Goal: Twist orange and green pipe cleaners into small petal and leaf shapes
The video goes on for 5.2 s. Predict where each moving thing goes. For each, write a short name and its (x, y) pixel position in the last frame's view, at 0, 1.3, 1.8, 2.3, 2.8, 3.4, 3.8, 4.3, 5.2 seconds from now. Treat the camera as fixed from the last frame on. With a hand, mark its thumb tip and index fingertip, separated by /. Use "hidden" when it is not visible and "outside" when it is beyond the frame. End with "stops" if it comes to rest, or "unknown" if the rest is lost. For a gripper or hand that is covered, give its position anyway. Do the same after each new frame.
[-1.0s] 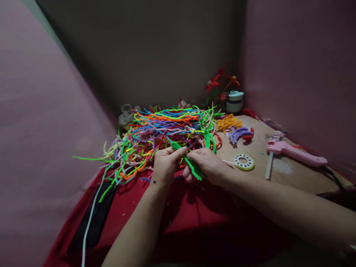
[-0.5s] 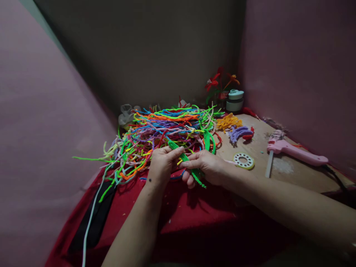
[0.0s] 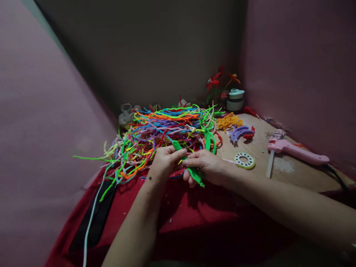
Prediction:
green pipe cleaner leaf: (188, 162) (188, 161) (188, 162) (187, 162) (183, 164) (186, 159) (185, 159) (186, 159) (184, 155)
left hand: (189, 151)/(184, 157) (188, 150)/(184, 156) (187, 148)/(182, 152) (179, 144)/(177, 149) (174, 144)/(172, 153) (189, 155)/(185, 160) (190, 153)/(184, 158) (181, 146)/(178, 150) (187, 150)/(182, 156)
right hand: (183, 163)/(184, 167) (185, 164)/(186, 166) (184, 163)/(186, 167) (183, 166)/(185, 170) (183, 171)/(184, 175) (185, 166)/(184, 170) (185, 163)/(184, 168) (185, 167)/(184, 171) (187, 164)/(184, 167)

